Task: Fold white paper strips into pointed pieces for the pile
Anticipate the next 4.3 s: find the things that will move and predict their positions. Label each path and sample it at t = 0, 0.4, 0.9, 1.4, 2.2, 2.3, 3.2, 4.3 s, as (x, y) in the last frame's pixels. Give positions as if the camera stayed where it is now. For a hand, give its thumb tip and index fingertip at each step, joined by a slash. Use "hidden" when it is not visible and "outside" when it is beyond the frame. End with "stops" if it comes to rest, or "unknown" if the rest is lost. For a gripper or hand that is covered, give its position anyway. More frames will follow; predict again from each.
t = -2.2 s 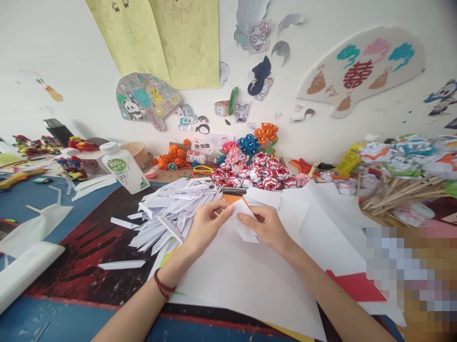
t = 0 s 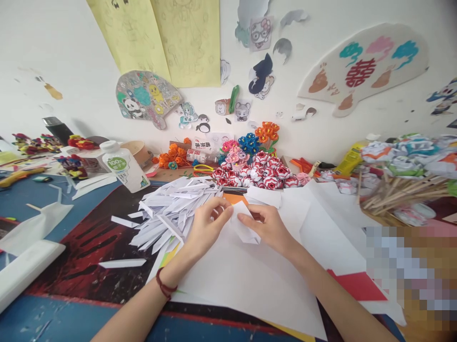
white paper strip: (245, 222) (245, 224) (248, 229) (244, 233) (245, 234) (246, 235) (260, 214) (238, 202)
left hand: (231, 207)/(232, 212) (235, 211)/(232, 217) (235, 212)/(236, 216) (235, 210)/(235, 217) (236, 212)/(235, 219) (236, 213)/(234, 219) (232, 213)/(234, 218) (238, 217)/(237, 213)
right hand: (240, 215)/(252, 225) (240, 216)/(251, 224) (239, 217)/(249, 225) (238, 220)/(240, 225) (239, 216)/(251, 226) (239, 216)/(247, 223) (257, 199)/(258, 203) (245, 207)/(246, 215)

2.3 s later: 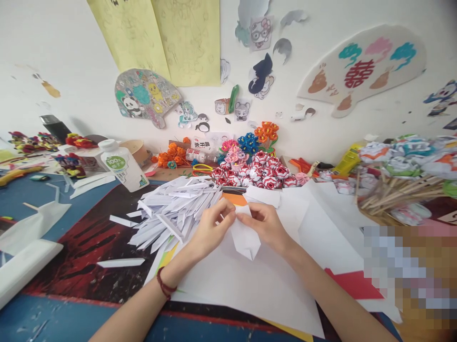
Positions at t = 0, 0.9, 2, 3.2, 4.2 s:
white paper strip: (245, 234) (259, 213) (237, 201) (236, 196) (244, 205)
left hand: (235, 212)/(234, 218) (231, 213)/(233, 218) (237, 217)/(236, 213) (229, 208)/(231, 212) (232, 213)/(236, 207)
right hand: (238, 215)/(246, 223) (256, 199)/(257, 202) (244, 206)/(245, 214) (242, 211)/(240, 215) (239, 217)/(236, 217)

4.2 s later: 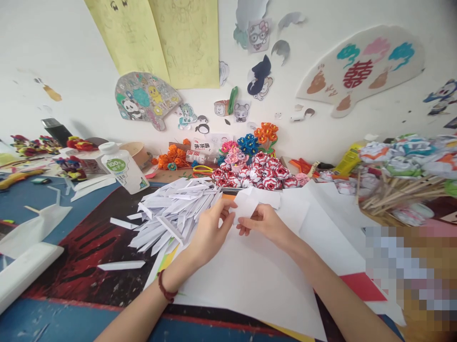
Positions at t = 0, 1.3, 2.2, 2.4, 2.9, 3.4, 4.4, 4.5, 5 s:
white paper strip: (244, 206) (248, 204) (248, 206) (247, 208) (242, 210) (241, 220) stops
left hand: (232, 214)/(236, 209) (238, 214)/(236, 224) (234, 213)/(234, 220) (232, 209)/(233, 215) (229, 209)/(229, 215) (229, 220)/(231, 218) (230, 218)/(235, 217) stops
right hand: (239, 218)/(236, 219) (243, 213)/(242, 217) (240, 214)/(240, 217) (239, 216)/(239, 217) (243, 212)/(241, 211) (248, 216)/(249, 215) (249, 221)/(248, 216) (249, 220)/(248, 215) (250, 219)/(250, 221)

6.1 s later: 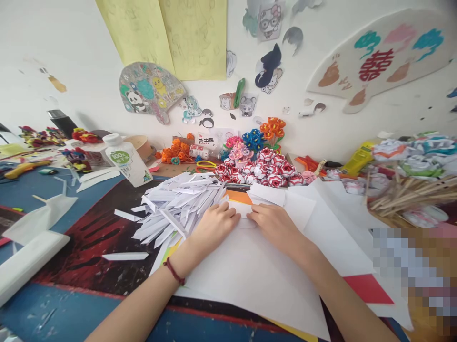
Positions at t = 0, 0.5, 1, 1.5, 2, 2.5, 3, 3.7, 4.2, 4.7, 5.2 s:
right hand: (258, 217)/(253, 223) (261, 215)/(252, 221) (254, 214)/(253, 218) (254, 215)/(255, 222) (247, 216)/(250, 212) (248, 212)/(248, 208) (252, 219)/(251, 214) (244, 219)/(247, 222) (245, 216)/(247, 224) (249, 214)/(253, 222) (247, 216)/(246, 221)

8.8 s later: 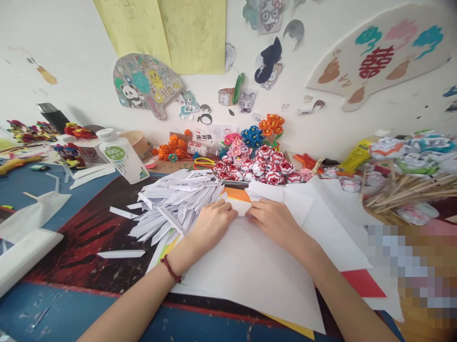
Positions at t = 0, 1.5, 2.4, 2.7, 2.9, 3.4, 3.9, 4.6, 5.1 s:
left hand: (233, 218)/(233, 219) (234, 227)/(230, 229) (234, 220)/(230, 222) (235, 218)/(228, 221) (233, 218)/(228, 220) (233, 218)/(229, 220) (227, 208)/(229, 211) (230, 212)/(231, 214) (235, 219)/(234, 220)

